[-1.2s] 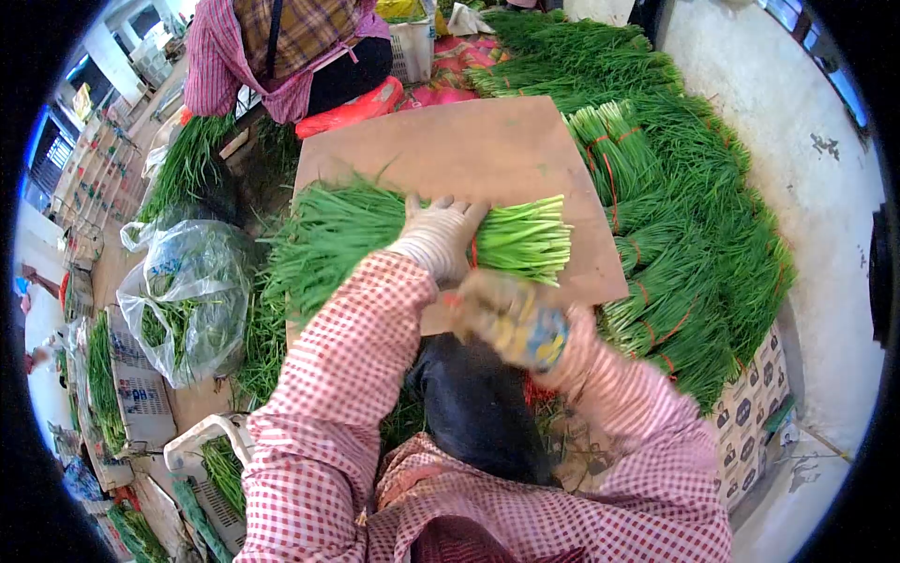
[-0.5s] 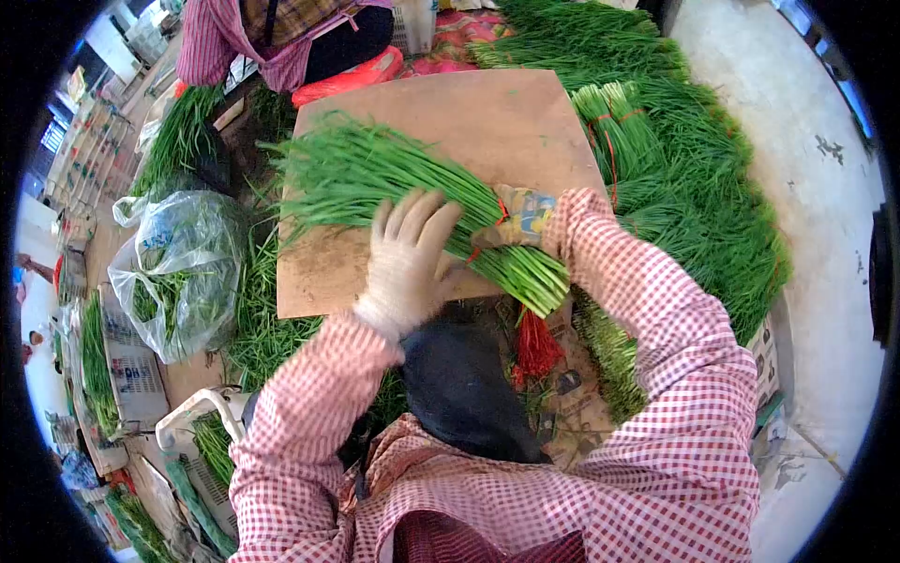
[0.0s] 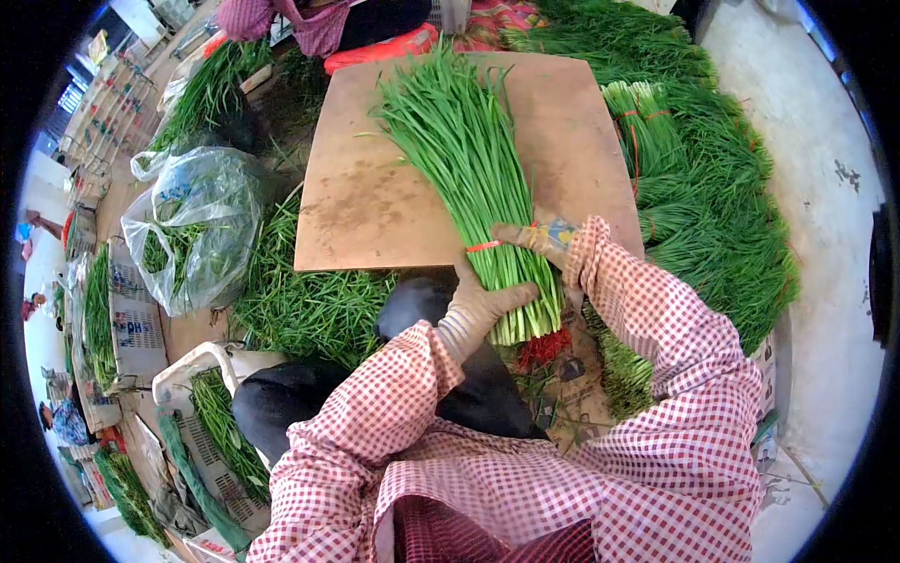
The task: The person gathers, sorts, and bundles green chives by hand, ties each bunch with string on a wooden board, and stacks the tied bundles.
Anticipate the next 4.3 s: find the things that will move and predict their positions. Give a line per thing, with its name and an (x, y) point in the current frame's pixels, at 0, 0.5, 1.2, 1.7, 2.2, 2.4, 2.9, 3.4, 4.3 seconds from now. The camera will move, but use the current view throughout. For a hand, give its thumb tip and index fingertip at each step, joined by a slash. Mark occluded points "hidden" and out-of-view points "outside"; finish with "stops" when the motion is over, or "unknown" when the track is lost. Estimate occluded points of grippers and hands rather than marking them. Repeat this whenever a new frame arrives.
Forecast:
green chive bunch tied with red string: (474, 190) (496, 42) (398, 190) (383, 197) (380, 196) (383, 189) (394, 186) stops
left hand: (529, 284)/(480, 245) (512, 246)/(448, 126) (532, 260)/(538, 239) (443, 224)/(423, 155) (439, 228)/(414, 151) (455, 217)/(452, 127) (464, 205)/(477, 133) stops
right hand: (492, 229)/(489, 224) (479, 211)/(479, 126) (458, 203)/(431, 142) (494, 212)/(480, 134) (506, 188)/(480, 151) (509, 235)/(496, 228) (535, 187)/(524, 166) (486, 146)/(473, 173) (502, 148)/(506, 125)

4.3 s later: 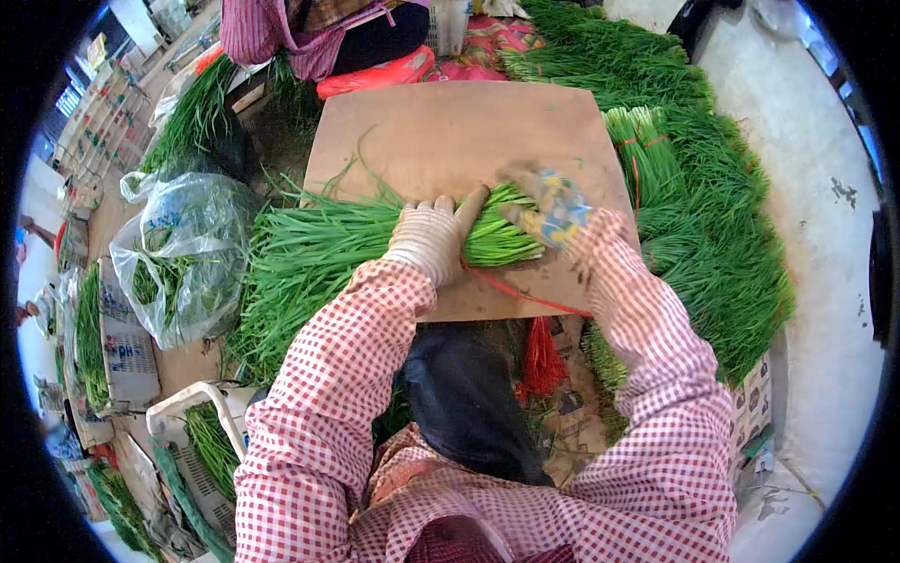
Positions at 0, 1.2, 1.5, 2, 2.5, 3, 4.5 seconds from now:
green chive bunch tied with red string: (390, 242) (306, 482) (305, 475) (306, 445) (274, 439) (208, 426) (677, 453)
left hand: (461, 257)/(475, 185) (302, 479)/(300, 374) (319, 471)/(317, 379) (350, 431)/(317, 371) (277, 405)/(213, 344) (150, 406)/(164, 364) (664, 479)/(725, 439)
right hand: (508, 199)/(512, 172) (273, 380)/(204, 374) (303, 397)/(239, 386) (294, 382)/(257, 352) (178, 332)/(172, 315) (327, 483)/(299, 476) (661, 463)/(668, 419)

